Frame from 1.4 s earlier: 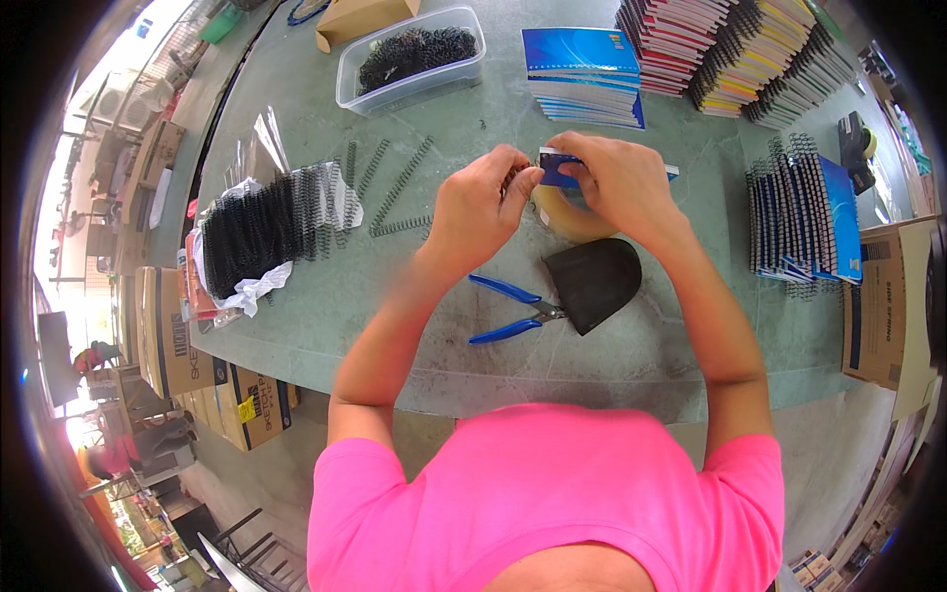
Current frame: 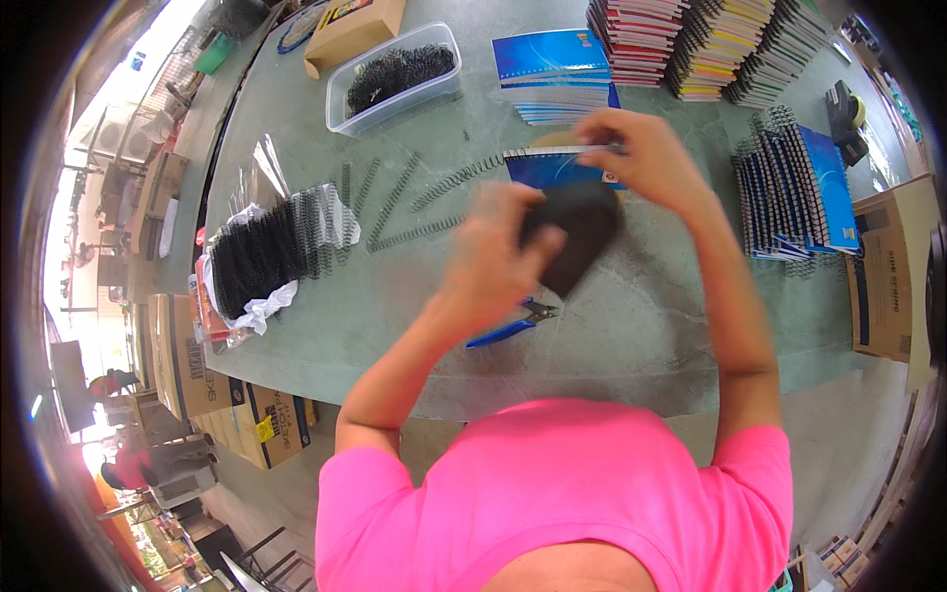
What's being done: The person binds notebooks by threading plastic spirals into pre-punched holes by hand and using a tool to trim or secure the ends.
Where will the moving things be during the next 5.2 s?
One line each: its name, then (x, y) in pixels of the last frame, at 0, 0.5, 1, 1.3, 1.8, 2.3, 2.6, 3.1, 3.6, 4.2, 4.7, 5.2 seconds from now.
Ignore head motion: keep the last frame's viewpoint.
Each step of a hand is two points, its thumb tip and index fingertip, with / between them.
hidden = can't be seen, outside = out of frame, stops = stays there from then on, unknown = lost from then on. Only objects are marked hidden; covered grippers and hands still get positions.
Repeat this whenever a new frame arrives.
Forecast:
blue notebook: (564, 167) (582, 171) (576, 168) (573, 175) (589, 172) (578, 159) (583, 176) (586, 174) (536, 167) (621, 154) (822, 185) (837, 192)
black plastic spiral coil: (460, 179) (457, 155) (519, 148) (511, 158) (548, 153) (550, 146) (549, 152) (561, 163) (527, 160) (631, 170) (801, 182) (819, 190)
black rubber pad: (574, 234) (529, 200) (541, 208) (537, 233) (573, 203) (600, 220) (584, 275) stops
left hand: (546, 232)/(527, 196) (503, 202)/(518, 161) (525, 192)/(541, 162) (531, 213)/(556, 185) (555, 180)/(577, 154) (585, 191)/(598, 165) (596, 194)/(606, 160) (608, 174)/(597, 154) (627, 189)/(634, 176) (618, 214)/(616, 177) (581, 230)/(587, 201) (539, 112)/(537, 92)
right hand: (580, 154)/(572, 132) (610, 160)/(601, 146) (601, 173)/(595, 155) (598, 182)/(590, 163) (599, 190)/(592, 168) (607, 186)/(592, 163) (612, 177)/(599, 153) (615, 183)/(613, 168) (615, 190)/(618, 178) (628, 164)/(605, 152) (841, 185)/(843, 166) (877, 173)/(888, 152)

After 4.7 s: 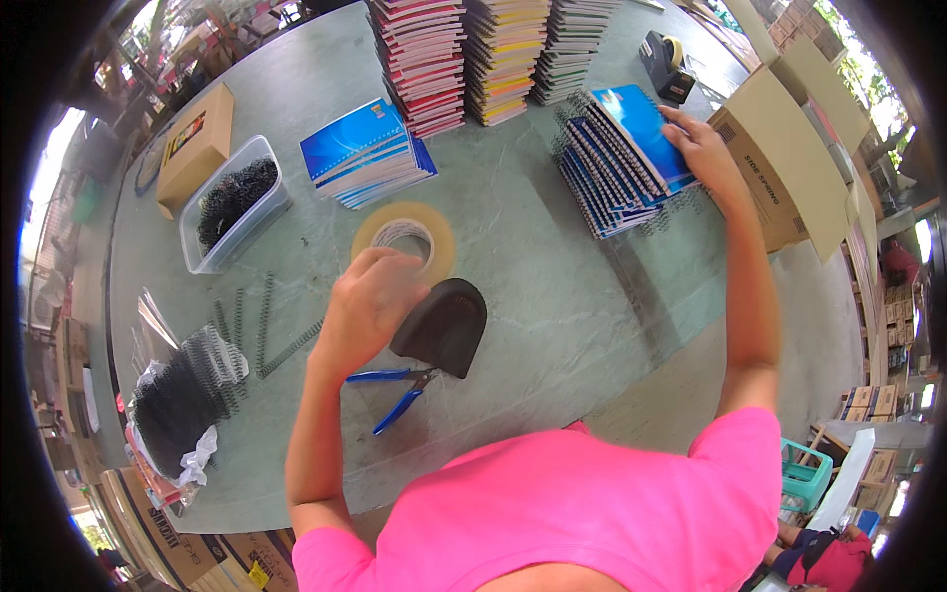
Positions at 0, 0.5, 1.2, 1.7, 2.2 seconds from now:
blue notebook: (351, 138) (351, 138) (416, 216) (422, 231) (420, 223)
left hand: (419, 291)/(415, 263) (353, 197)/(347, 178) (367, 220)/(376, 202) (397, 246)/(382, 217) (394, 230)/(376, 213)
right hand: (665, 125)/(663, 107) (693, 95)/(699, 68) (457, 195)/(460, 152) (430, 236)/(428, 217) (426, 229)/(428, 211)

